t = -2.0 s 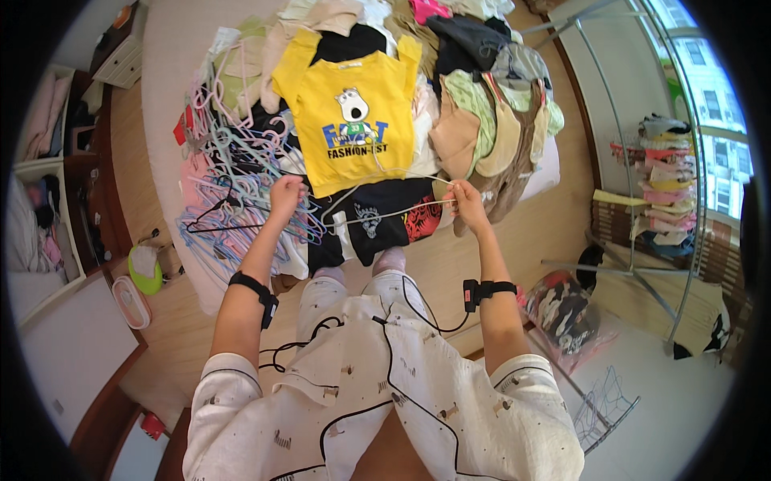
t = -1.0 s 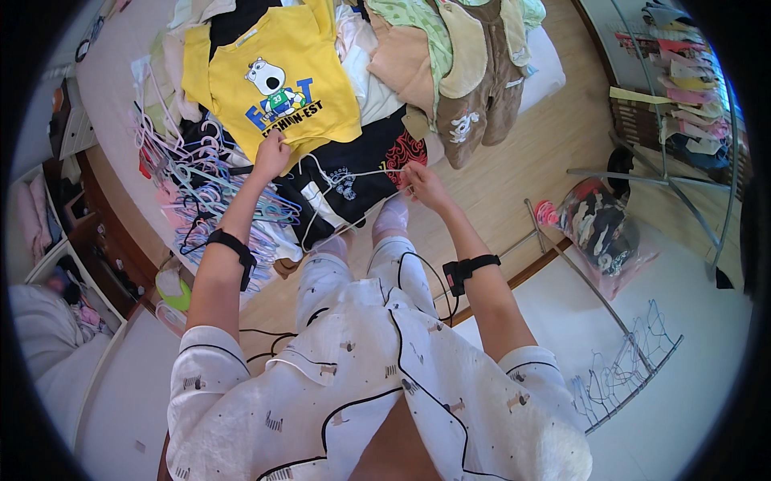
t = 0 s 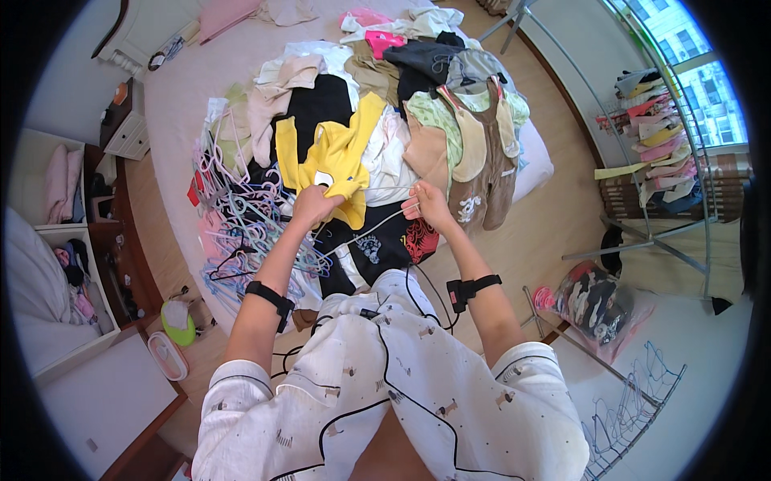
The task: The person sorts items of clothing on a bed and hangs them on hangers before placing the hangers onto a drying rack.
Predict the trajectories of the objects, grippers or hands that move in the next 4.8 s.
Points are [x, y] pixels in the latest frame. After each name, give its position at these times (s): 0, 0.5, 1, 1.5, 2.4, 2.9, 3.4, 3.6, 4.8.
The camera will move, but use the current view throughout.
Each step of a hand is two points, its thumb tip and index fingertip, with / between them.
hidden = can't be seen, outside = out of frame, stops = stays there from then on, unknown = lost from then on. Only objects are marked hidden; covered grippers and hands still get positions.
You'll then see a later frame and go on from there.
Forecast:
yellow cartoon-print child's shirt: [335, 162] [330, 176] [308, 169] [333, 161] [308, 190] [341, 186] [340, 215] [358, 198] [301, 211]
thin pale gray hanger: [355, 225] [333, 212] [338, 187] [368, 134] [301, 140] [304, 157] [301, 195] [298, 181] [260, 200]
left hand: [341, 203]/[329, 200] [316, 204]/[321, 179] [232, 207]/[227, 196] [294, 227]/[287, 222] [395, 245]/[391, 232] [243, 194]/[239, 202] [279, 206]/[278, 209] [268, 202]/[269, 207] [213, 226]/[214, 222]
right hand: [416, 185]/[410, 193] [396, 162]/[389, 171] [470, 143]/[457, 149] [494, 157]/[479, 158] [449, 161]/[432, 164] [467, 164]/[448, 164] [437, 173]/[419, 178] [474, 166]/[454, 156] [418, 171]/[394, 154]

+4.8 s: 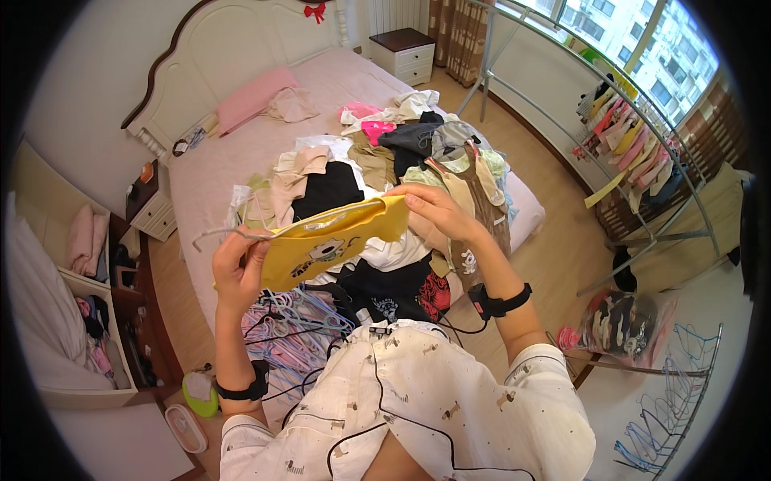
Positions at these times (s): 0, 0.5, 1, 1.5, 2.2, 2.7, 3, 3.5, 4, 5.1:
yellow cartoon-print child's shirt: [328, 244] [345, 270] [338, 240] [359, 253] [369, 242] [450, 252] [487, 238] [462, 202] [460, 202] [465, 197]
thin pale gray hanger: [301, 226] [301, 236] [321, 228] [343, 209] [364, 204] [451, 220] [487, 195] [466, 157] hidden hidden
left hand: [266, 241]/[267, 238] [273, 249]/[272, 242] [300, 237]/[299, 224] [283, 235]/[281, 240] [300, 239]/[294, 244] [392, 244]/[380, 249] [438, 225]/[428, 231] [380, 223]/[378, 218] [374, 244]/[372, 242] [341, 239]/[342, 240]
right hand: [407, 201]/[391, 197] [403, 211]/[399, 202] [394, 201]/[399, 195] [404, 204]/[408, 189] [419, 196]/[418, 190] [480, 208]/[479, 204] [513, 189]/[510, 183] [468, 153]/[472, 143] [449, 169]/[455, 158] [324, 189]/[322, 186]

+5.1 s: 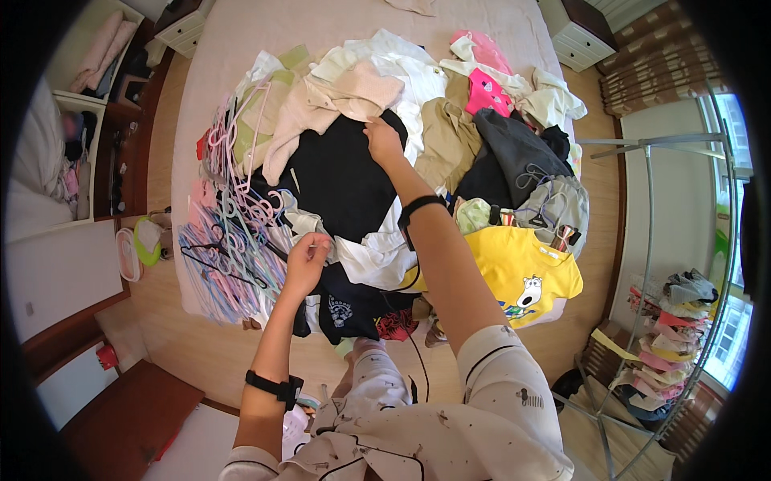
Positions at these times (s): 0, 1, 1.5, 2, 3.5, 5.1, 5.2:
pale beige garment: [331, 102] [319, 283] [269, 375] [234, 356] [195, 359] [181, 333] [181, 333]
gray-green plastic hanger: hidden hidden hidden hidden [189, 294] [240, 265] [238, 265]
left hand: [328, 244]/[330, 241] [325, 310]/[337, 299] [238, 352]/[234, 326] [202, 324]/[207, 317] [192, 347]/[194, 343] [160, 329]/[163, 322] [161, 328]/[163, 322]
right hand: [363, 134]/[364, 127] [356, 304]/[339, 285] [311, 349]/[296, 338] [266, 372]/[241, 359] [218, 344]/[217, 345] [268, 291]/[271, 289] [268, 291]/[272, 288]

